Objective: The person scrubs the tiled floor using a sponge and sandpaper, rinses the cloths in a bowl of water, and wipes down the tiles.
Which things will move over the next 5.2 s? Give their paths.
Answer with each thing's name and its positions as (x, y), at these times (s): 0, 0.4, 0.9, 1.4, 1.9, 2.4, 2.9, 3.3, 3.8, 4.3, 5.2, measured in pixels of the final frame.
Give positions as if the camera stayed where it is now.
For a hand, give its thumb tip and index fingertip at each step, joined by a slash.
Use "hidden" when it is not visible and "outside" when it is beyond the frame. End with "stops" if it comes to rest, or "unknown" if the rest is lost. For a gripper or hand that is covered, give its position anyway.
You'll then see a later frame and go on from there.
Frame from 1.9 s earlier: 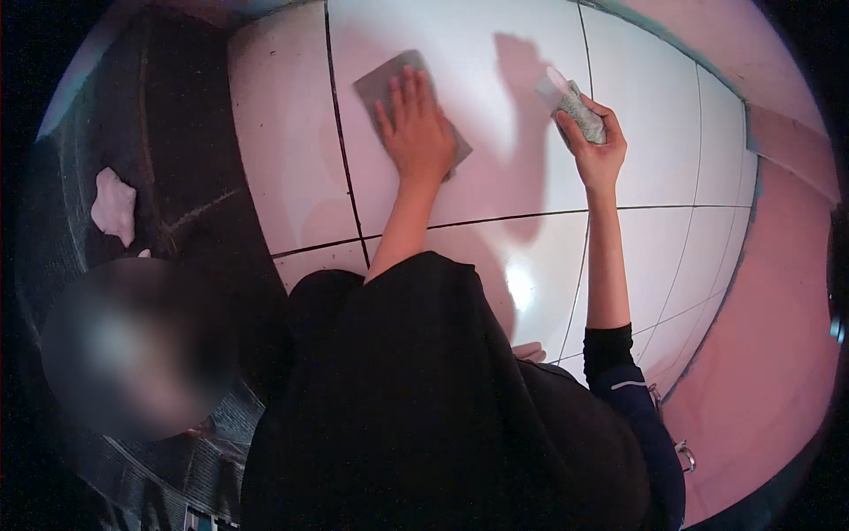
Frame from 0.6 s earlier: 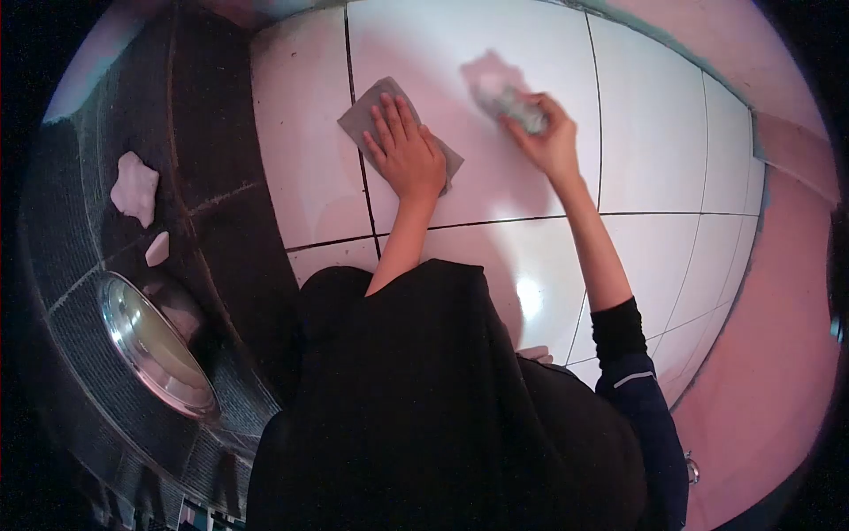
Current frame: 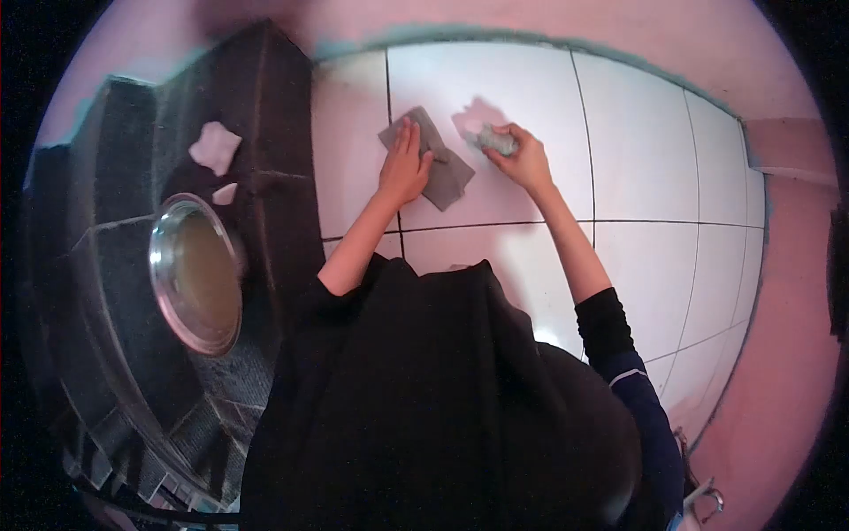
white sponge wrapped in green cloth: (492, 138) (490, 140) (518, 145) (499, 114) (481, 80) (511, 63) (505, 64) (507, 63) (512, 62) (502, 68) (498, 73)
left hand: (430, 149)/(413, 119) (374, 188)/(352, 153) (421, 167)/(399, 142) (438, 148)/(413, 124) stops
right hand: (487, 146)/(497, 127) (486, 148)/(496, 128) (510, 154)/(522, 136) (494, 122)/(504, 105) (476, 83)/(482, 70) (493, 58)/(508, 49) (487, 63)/(500, 50) (492, 65)/(501, 48) (495, 60)/(501, 44) (495, 72)/(498, 54) (496, 80)/(496, 63)

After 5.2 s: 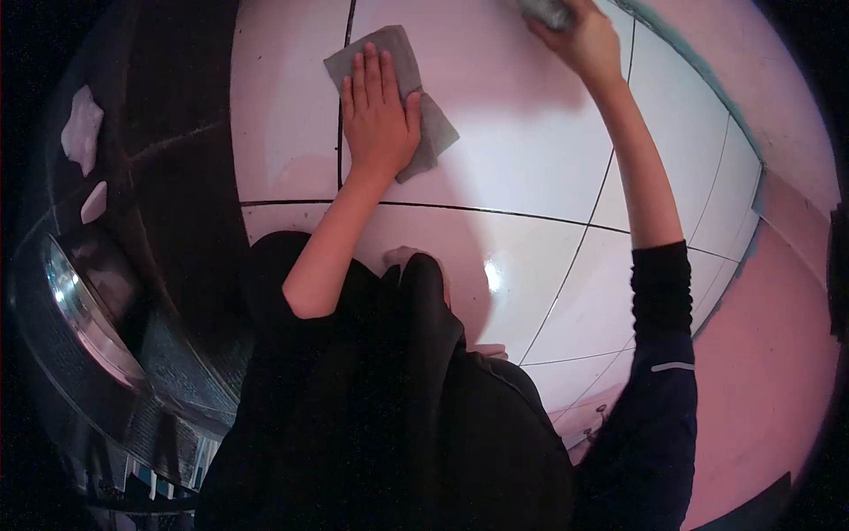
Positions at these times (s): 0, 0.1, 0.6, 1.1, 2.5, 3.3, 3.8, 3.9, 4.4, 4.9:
white sponge wrapped in green cloth: (541, 9) (556, 6) (527, 10) (487, 16) outside (416, 11) (403, 9) (408, 17) (392, 18) (376, 20)
right hand: (534, 19)/outside (536, 12)/outside (523, 19)/outside (482, 28)/(495, 4) (436, 2)/outside (415, 20)/outside (408, 13)/outside (414, 31)/(417, 3) outside (384, 32)/(382, 3)

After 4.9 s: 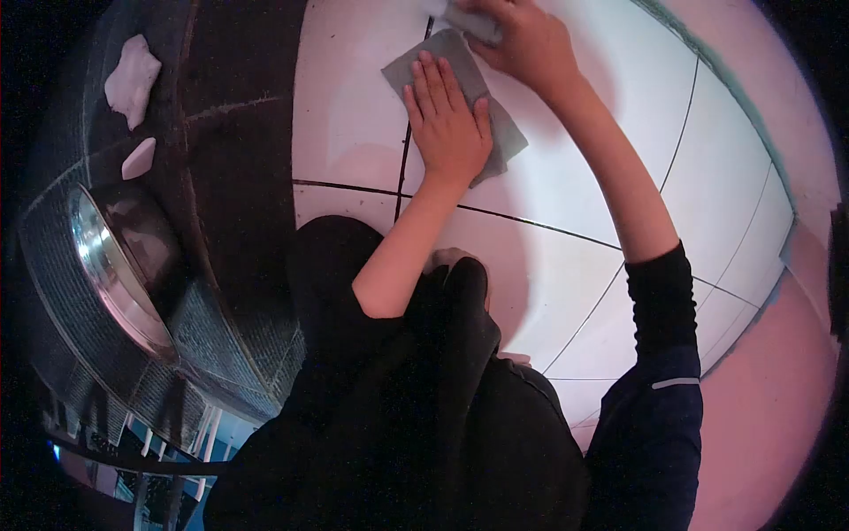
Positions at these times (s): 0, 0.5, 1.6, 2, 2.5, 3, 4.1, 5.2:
gray sandpaper sheet: (454, 108) hidden (453, 108) (454, 107) (457, 108) (432, 17) (663, 114) (544, 79)
white sponge wrapped in green cloth: (464, 20) (463, 26) outside outside outside (650, 155) (685, 198) (680, 207)
right hand: (471, 34)/(473, 4) (472, 41)/(472, 13) outside outside outside (635, 154)/(660, 149) (668, 199)/(693, 203) (671, 208)/(688, 210)

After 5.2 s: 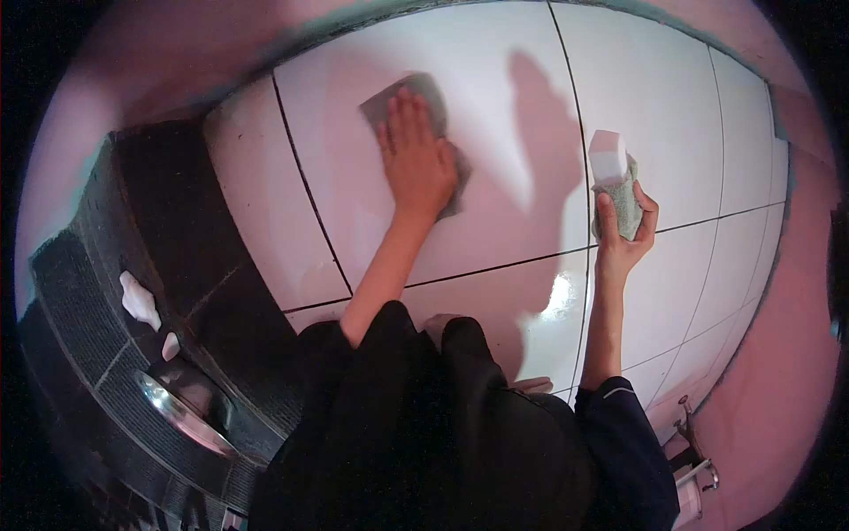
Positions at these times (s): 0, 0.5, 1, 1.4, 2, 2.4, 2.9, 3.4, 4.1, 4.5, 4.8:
gray sandpaper sheet: (417, 143) (536, 187) (378, 185) (356, 230) (533, 216) (548, 209) (369, 251) (422, 237) (509, 121) (480, 93) (383, 104)
white sponge wrapped in green cloth: (616, 185) (619, 187) (610, 193) (615, 193) (619, 187) (617, 186) (607, 201) (620, 189) stops
left hand: (436, 138)/(412, 93) (549, 198)/(556, 155) (391, 173)/(359, 138) (368, 215)/(326, 195) (545, 222)/(548, 184) (561, 212)/(564, 175) (378, 234)/(336, 216) (441, 234)/(417, 200) (527, 115)/(521, 78) (485, 60)/(476, 28) (394, 83)/(373, 52)
right hand: (604, 193)/(628, 182) (606, 192)/(633, 184) (597, 202)/(626, 187) (602, 201)/(630, 186) (606, 191)/(632, 183) (605, 191)/(631, 182) (593, 209)/(625, 193) (609, 191)/(635, 183) (613, 183)/(639, 180) (611, 183)/(639, 178) (607, 187)/(635, 181)

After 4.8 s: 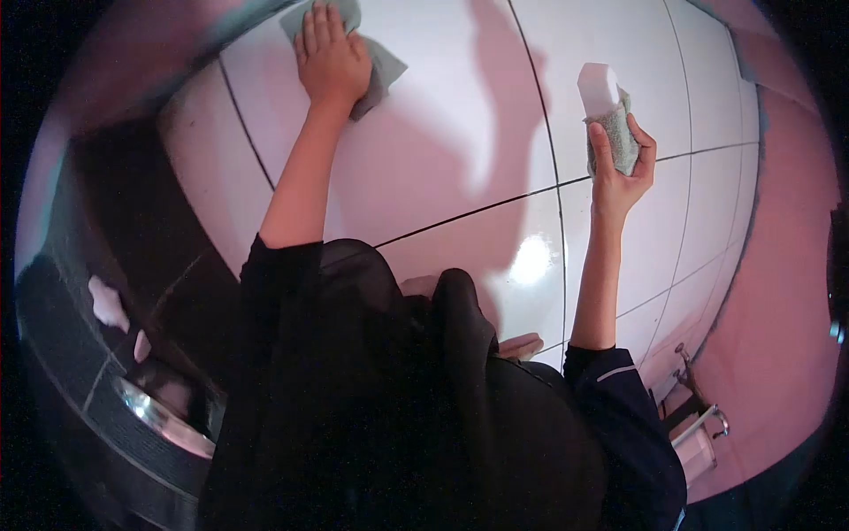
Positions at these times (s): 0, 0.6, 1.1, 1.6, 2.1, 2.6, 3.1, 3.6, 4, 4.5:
gray sandpaper sheet: (342, 56) (325, 180) (482, 149) (483, 54) (300, 103) (448, 181) (321, 304) (156, 436) (155, 396) (165, 393)
white sponge wrapped in green cloth: (608, 121) (616, 133) (611, 122) (608, 116) (607, 129) (602, 169) (564, 201) (485, 217) (466, 221) (313, 464)
left hand: (354, 33)/(330, 5) (339, 160)/(298, 142) (501, 156)/(500, 112) (498, 48)/(487, 10) (307, 79)/(269, 61) (456, 172)/(455, 136) (260, 326)/(269, 312) (158, 456)/(136, 430) (169, 398)/(139, 395) (178, 395)/(157, 398)
right hand: (594, 122)/(623, 117) (600, 134)/(631, 125) (597, 124)/(624, 117) (595, 117)/(621, 112) (594, 132)/(622, 119) (582, 166)/(604, 155) (549, 196)/(577, 181) (485, 213)/(493, 198) (475, 233)/(470, 224) (240, 448)/(224, 462)

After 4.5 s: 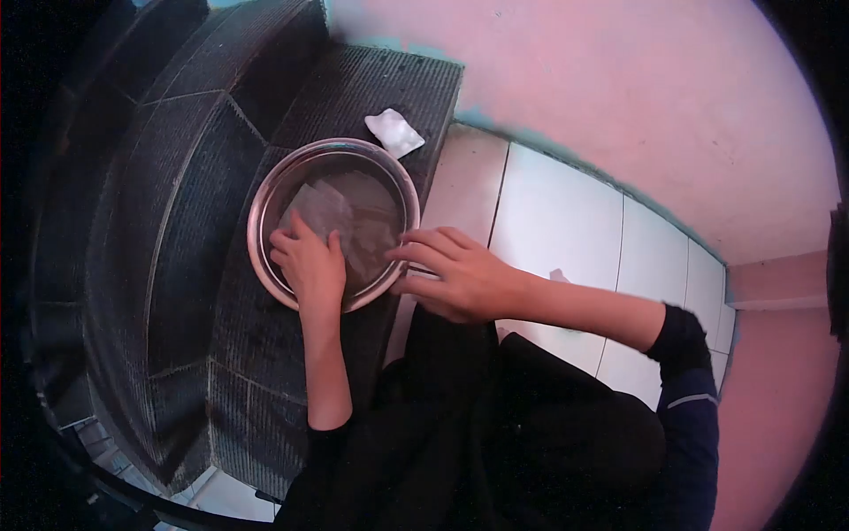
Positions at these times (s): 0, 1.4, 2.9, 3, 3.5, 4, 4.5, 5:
gray sandpaper sheet: (320, 216) (339, 225) (310, 200) (303, 199) (301, 199) (308, 166) (326, 185) (313, 221)
left hand: (331, 232)/(297, 209) (337, 228)/(327, 207) (309, 203)/(303, 193) (309, 207)/(299, 193) (283, 205)/(282, 206) (262, 202)/(262, 200) (307, 208)/(316, 191) (271, 199)/(314, 181)
right hand: (421, 291)/(401, 279) (353, 231)/(332, 203) (308, 203)/(312, 183) (303, 200)/(307, 181) (305, 166)/(314, 148) (343, 116)/(349, 93) (330, 209)/(312, 161) (306, 236)/(288, 203)

